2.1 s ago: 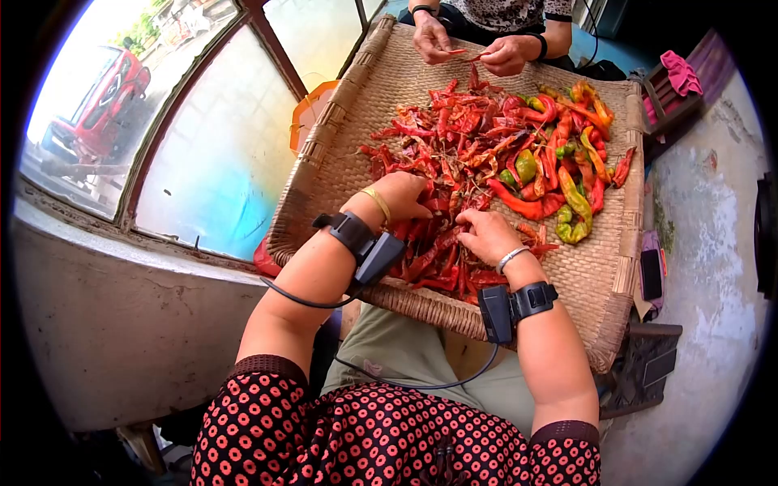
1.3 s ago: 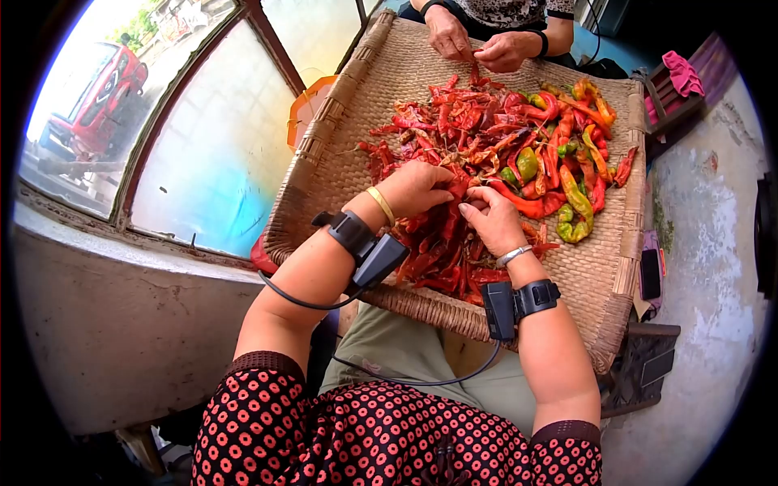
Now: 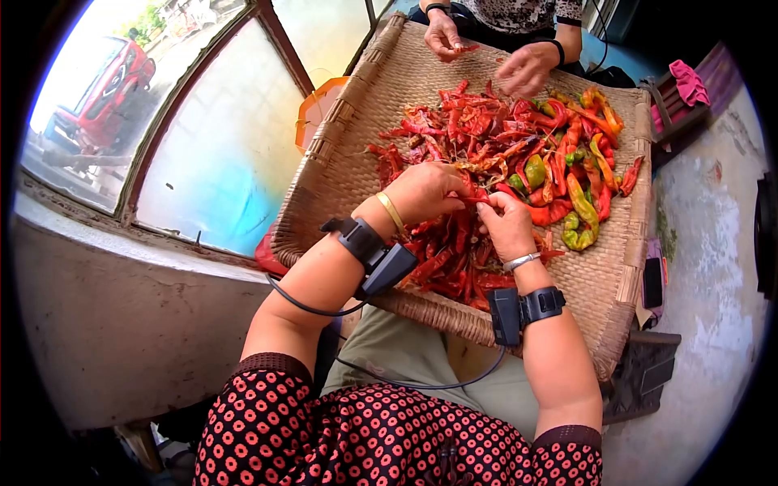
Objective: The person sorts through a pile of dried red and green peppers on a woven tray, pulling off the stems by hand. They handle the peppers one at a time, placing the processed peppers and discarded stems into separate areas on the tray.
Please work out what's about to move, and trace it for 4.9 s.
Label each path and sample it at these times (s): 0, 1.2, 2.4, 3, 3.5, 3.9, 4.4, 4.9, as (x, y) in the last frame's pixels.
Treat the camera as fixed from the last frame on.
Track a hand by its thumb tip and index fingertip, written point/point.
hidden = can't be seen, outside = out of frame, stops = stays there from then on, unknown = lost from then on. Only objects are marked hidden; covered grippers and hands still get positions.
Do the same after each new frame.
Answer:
dried red pepper: (474, 198) (473, 206) (459, 174) (361, 75) hidden hidden hidden hidden
left hand: (457, 202)/(462, 193) (465, 206)/(471, 194) (462, 180)/(471, 157) (386, 104)/(380, 85) (348, 116)/(329, 96) (472, 202)/(475, 179) (472, 203)/(474, 193) (471, 207)/(478, 196)
right hand: (478, 201)/(479, 206) (470, 222)/(475, 213) (481, 204)/(483, 202) (474, 212)/(476, 212) (470, 215)/(472, 214) (472, 209)/(473, 210) (479, 195)/(477, 197) (479, 197)/(479, 202)

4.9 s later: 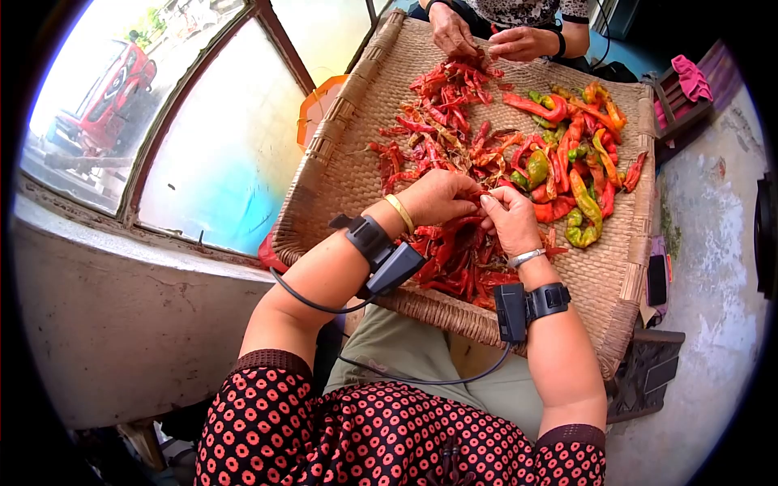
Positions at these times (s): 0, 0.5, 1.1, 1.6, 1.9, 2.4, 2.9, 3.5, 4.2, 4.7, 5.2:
dried red pepper: (475, 197) (463, 167) hidden hidden hidden hidden hidden hidden hidden hidden hidden
dried red pepper: hidden hidden hidden hidden (442, 181) (457, 168) hidden hidden hidden hidden (280, 72)
left hand: (474, 204)/(481, 192) (459, 161)/(460, 154) (327, 100)/(312, 82) (439, 175)/(441, 162) (434, 184)/(438, 171) (454, 182)/(459, 171) (398, 104)/(402, 103) (470, 153)/(472, 147) (456, 137)/(456, 133) (455, 125)/(456, 118) (288, 76)/(264, 56)
right hand: (483, 194)/(483, 199) (480, 196)/(481, 204) (469, 223)/(474, 216) (472, 229)/(475, 219) (473, 234)/(477, 224) (473, 220)/(478, 218) (474, 220)/(478, 218) (483, 229)/(489, 226) (482, 215)/(485, 214) (451, 226)/(454, 225) (452, 230)/(456, 224)

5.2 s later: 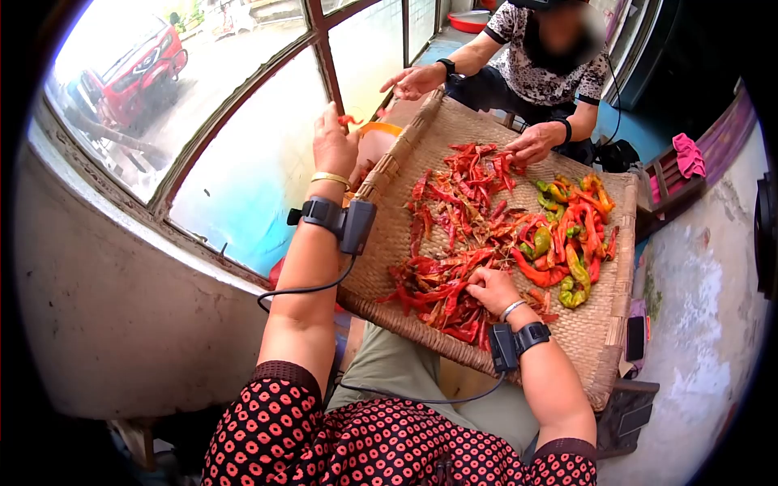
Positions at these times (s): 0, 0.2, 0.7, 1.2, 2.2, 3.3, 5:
dried red pepper: hidden hidden (498, 258) (500, 223) hidden hidden hidden
left hand: (354, 126)/(337, 101) (441, 164)/(440, 153) (500, 263)/(493, 260) (491, 231)/(487, 231) (458, 212)/(460, 203) (477, 278)/(481, 267) (420, 173)/(419, 144)
right hand: (469, 285)/(472, 280) (468, 286)/(471, 281) (501, 260)/(504, 259) (511, 249)/(518, 239) (484, 288)/(490, 277) (486, 271)/(489, 262) (495, 260)/(495, 256)

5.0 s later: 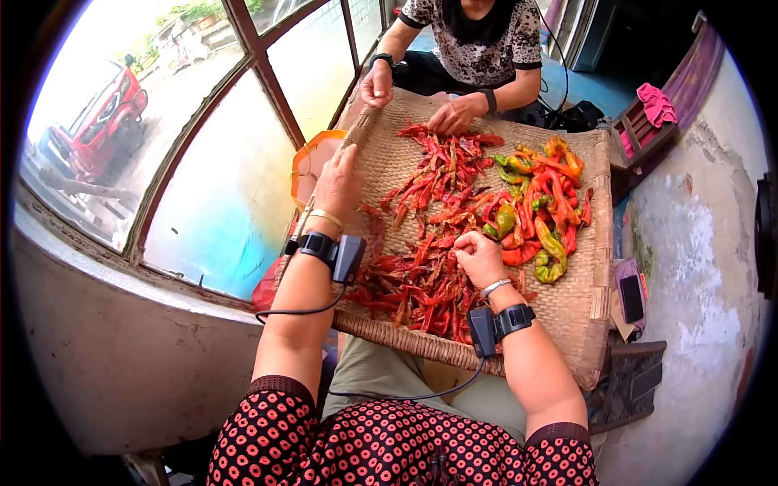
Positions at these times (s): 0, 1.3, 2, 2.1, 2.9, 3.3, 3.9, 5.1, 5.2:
dried red pepper: hidden hidden hidden (449, 245) (450, 220) (305, 133) hidden hidden hidden
left hand: (364, 174)/(357, 145) (363, 157)/(363, 146) (435, 232)/(435, 225) (446, 246)/(448, 236) (439, 226)/(442, 223) (312, 141)/(306, 126) (449, 247)/(454, 229) (448, 297)/(451, 299) (444, 311)/(449, 313)
right hand: (456, 248)/(456, 243) (446, 292)/(444, 277) (454, 273)/(449, 268) (455, 261)/(451, 256) (484, 225)/(483, 222) (468, 234)/(465, 231) (469, 229)/(467, 224) (485, 275)/(495, 271) (486, 284)/(499, 279)

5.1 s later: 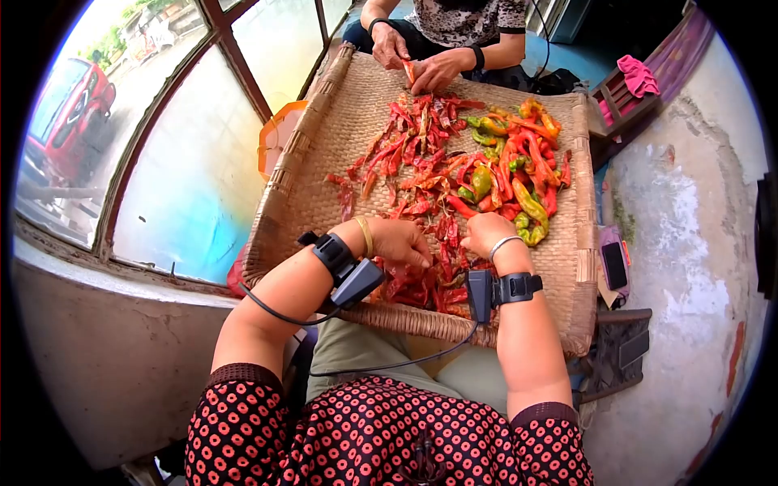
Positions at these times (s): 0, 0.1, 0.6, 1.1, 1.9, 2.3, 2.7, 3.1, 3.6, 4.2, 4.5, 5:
dried red pepper: hidden hidden hidden hidden hidden hidden hidden (442, 217) (435, 192) hidden hidden hidden
dried red pepper: hidden hidden hidden hidden hidden hidden hidden hidden hidden hidden (443, 211) (408, 146)
left hand: (424, 264)/(428, 266) (421, 279)/(427, 281) (428, 252)/(438, 237) (428, 264)/(431, 259) (423, 205)/(436, 184) (428, 227)/(437, 215) (427, 230)/(436, 218) (428, 232)/(435, 220) (431, 199)/(423, 197) (296, 118)/(281, 100) (434, 201)/(430, 202) (411, 160)/(417, 163)
right hand: (463, 240)/(473, 235) (464, 250)/(478, 244) (457, 223)/(464, 214) (453, 290)/(457, 292) (466, 241)/(474, 229) (465, 239)/(467, 232) (473, 221)/(476, 216) (461, 214)/(463, 208) (455, 199)/(452, 196) (446, 210)/(444, 208) (455, 198)/(454, 198) (438, 223)/(438, 205)

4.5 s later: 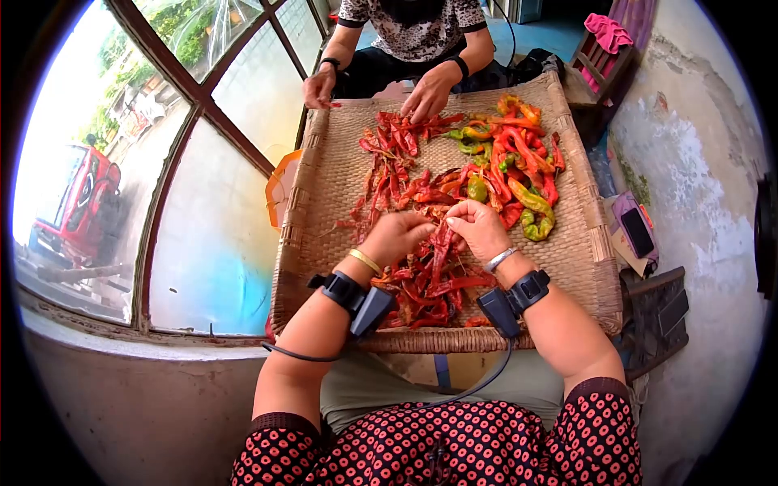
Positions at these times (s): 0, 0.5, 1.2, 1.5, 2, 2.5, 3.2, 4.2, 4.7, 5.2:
dried red pepper: (440, 231) (391, 179) hidden hidden hidden hidden hidden hidden hidden hidden
dried red pepper: hidden hidden hidden (428, 229) (431, 221) (292, 154) hidden hidden hidden hidden
dried red pepper: hidden hidden hidden hidden hidden hidden hidden (423, 217) (300, 147) hidden
left hand: (428, 224)/(427, 226) (397, 191)/(404, 192) (287, 179)/(268, 166) (418, 227)/(424, 214) (426, 229)/(420, 240) (287, 163)/(284, 153) (414, 227)/(416, 218) (402, 211)/(407, 205) (283, 161)/(282, 153) (405, 229)/(398, 224)
right hand: (448, 216)/(447, 216) (440, 243)/(436, 225) (445, 260)/(449, 252) (435, 235)/(433, 232) (443, 214)/(439, 207) (447, 260)/(441, 243) (452, 267)/(460, 258) (435, 243)/(436, 245) (444, 256)/(444, 252) (448, 237)/(450, 231)

